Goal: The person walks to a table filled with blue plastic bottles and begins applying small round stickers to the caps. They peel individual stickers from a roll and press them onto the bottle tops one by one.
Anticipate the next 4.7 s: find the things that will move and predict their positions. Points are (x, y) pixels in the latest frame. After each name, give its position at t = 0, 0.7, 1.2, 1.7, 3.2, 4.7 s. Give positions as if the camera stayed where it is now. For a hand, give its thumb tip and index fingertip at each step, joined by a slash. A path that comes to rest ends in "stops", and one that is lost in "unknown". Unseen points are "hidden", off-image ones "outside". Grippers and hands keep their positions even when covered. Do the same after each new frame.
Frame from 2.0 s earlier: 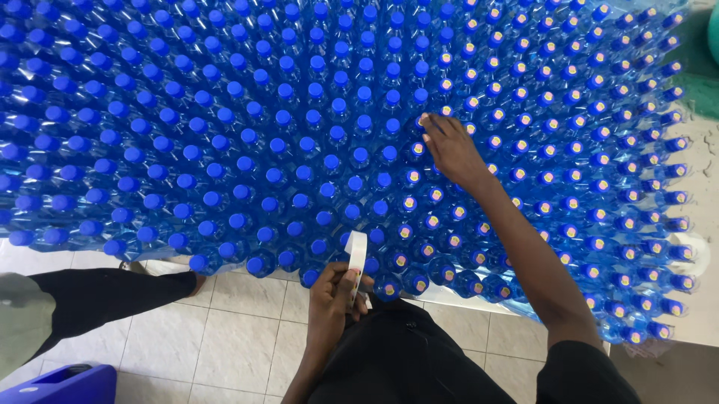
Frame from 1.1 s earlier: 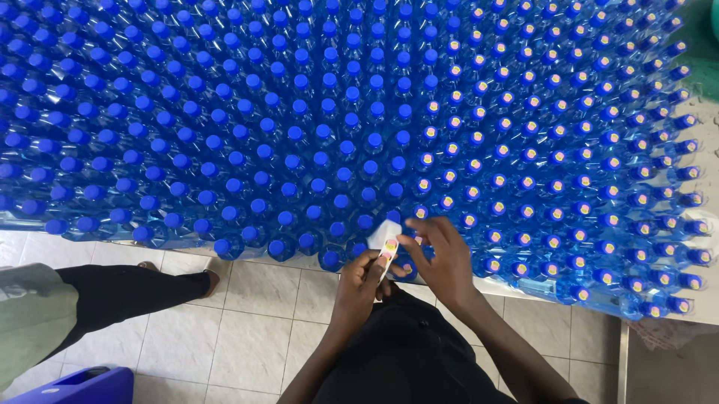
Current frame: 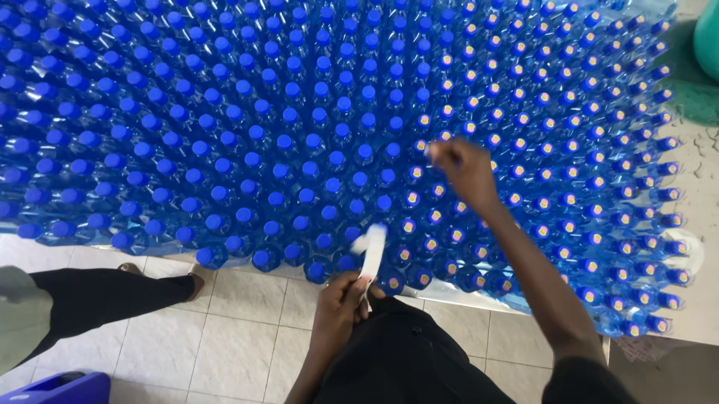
white sticker backing strip: (372, 256) (358, 251) (358, 249) (358, 249) (374, 261) (374, 241)
left hand: (366, 278)/(376, 281) (357, 264)/(369, 265) (357, 262)/(368, 263) (355, 263)/(366, 265) (370, 278)/(378, 282) (367, 261)/(378, 268)
right hand: (433, 151)/(429, 150) (422, 98)/(419, 92) (423, 103)/(419, 96) (423, 113)/(421, 91) (378, 283)/(380, 264) (438, 87)/(435, 86)

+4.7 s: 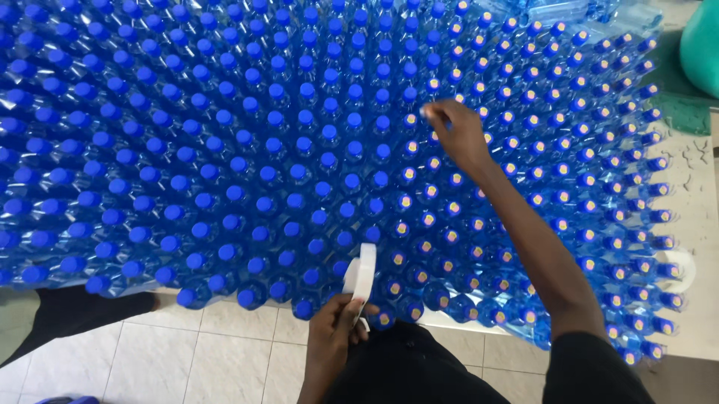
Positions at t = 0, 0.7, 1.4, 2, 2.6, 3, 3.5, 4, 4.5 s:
white sticker backing strip: (364, 276) (357, 272) (357, 272) (353, 268) (366, 295) (358, 309) (375, 298) (357, 283) (359, 278)
left hand: (357, 299)/(368, 305) (354, 288)/(363, 291) (354, 288)/(363, 291) (350, 282)/(354, 281) (363, 313)/(375, 312) (369, 322)/(378, 324) (379, 313)/(389, 317) (353, 304)/(365, 308) (357, 296)/(367, 298)
right hand: (426, 114)/(423, 112) (410, 98)/(408, 92) (409, 110)/(407, 86) (387, 251)/(379, 232) (377, 307)/(380, 290) (377, 332)/(371, 316) (404, 283)/(400, 280) (437, 49)/(436, 53) (430, 58)/(431, 58)

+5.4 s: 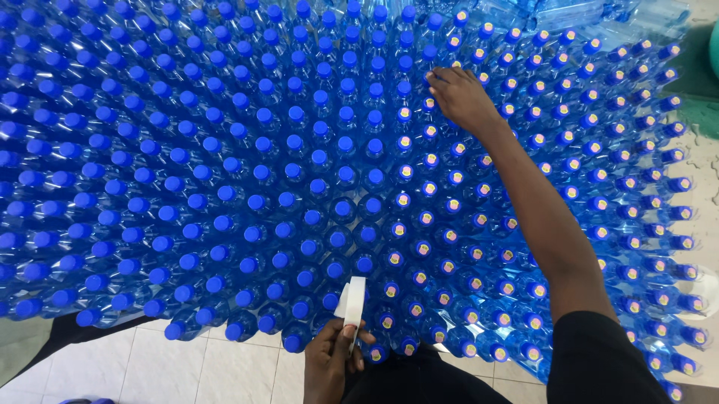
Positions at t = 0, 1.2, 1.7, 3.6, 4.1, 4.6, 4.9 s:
white sticker backing strip: (354, 304) (356, 317) (345, 329) hidden hidden (295, 328) (335, 305)
left hand: (350, 323)/(362, 323) (355, 344)/(371, 333) (341, 356)/(360, 354) unknown
right hand: (431, 88)/(427, 76) (365, 318)/(371, 291) (351, 364)/(347, 347) (402, 93)/(400, 92) (406, 107)/(398, 90) (407, 111)/(403, 88) (384, 323)/(370, 299)

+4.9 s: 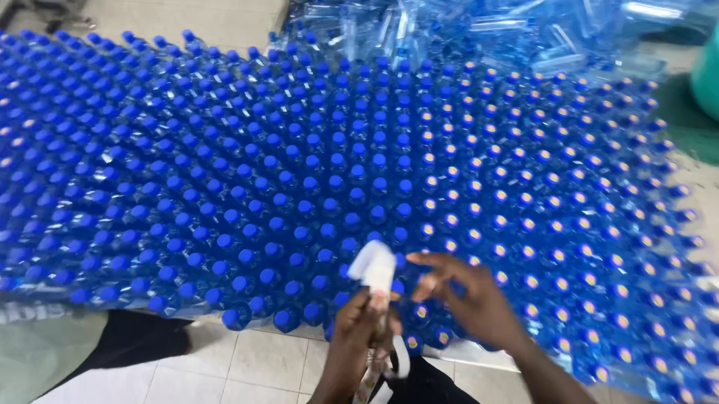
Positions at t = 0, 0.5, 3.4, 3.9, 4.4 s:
white sticker backing strip: (379, 276) (437, 322) hidden hidden (349, 311)
left hand: (382, 298)/(398, 301) (430, 342)/(452, 350) unknown
right hand: (424, 281)/(410, 264) (452, 314)/(458, 304) (438, 112)/(438, 111) (450, 112)/(437, 102) (455, 134)/(456, 144)

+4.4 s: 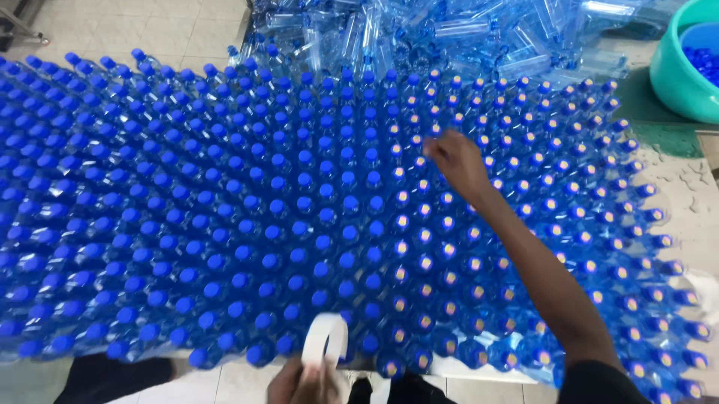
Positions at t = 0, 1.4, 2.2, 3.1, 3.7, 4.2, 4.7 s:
white sticker backing strip: (326, 341) (354, 363) hidden hidden (326, 327) (361, 323) (374, 358)
left hand: (312, 362)/(328, 361) (376, 389)/(389, 400) unknown
right hand: (427, 146)/(429, 156) (385, 396)/(377, 381) (399, 114)/(401, 113) (397, 122)/(391, 116) (398, 133)/(393, 120) (371, 329)/(373, 301) (385, 389)/(382, 365)

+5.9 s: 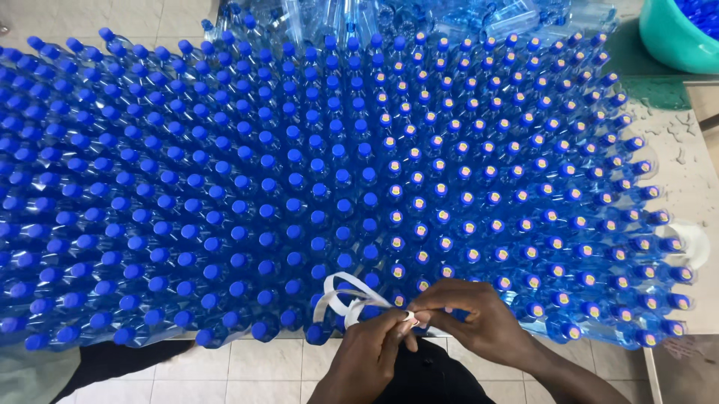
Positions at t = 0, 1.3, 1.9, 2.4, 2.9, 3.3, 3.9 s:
white sticker backing strip: (371, 301) hidden hidden hidden (321, 271) (369, 270) (362, 299)
right hand: (418, 314)/(407, 308) (396, 38)/(399, 42) (398, 60)/(398, 63) (397, 64)/(392, 50) (388, 86)/(387, 80) (377, 274)/(376, 241) (372, 334)/(372, 311)

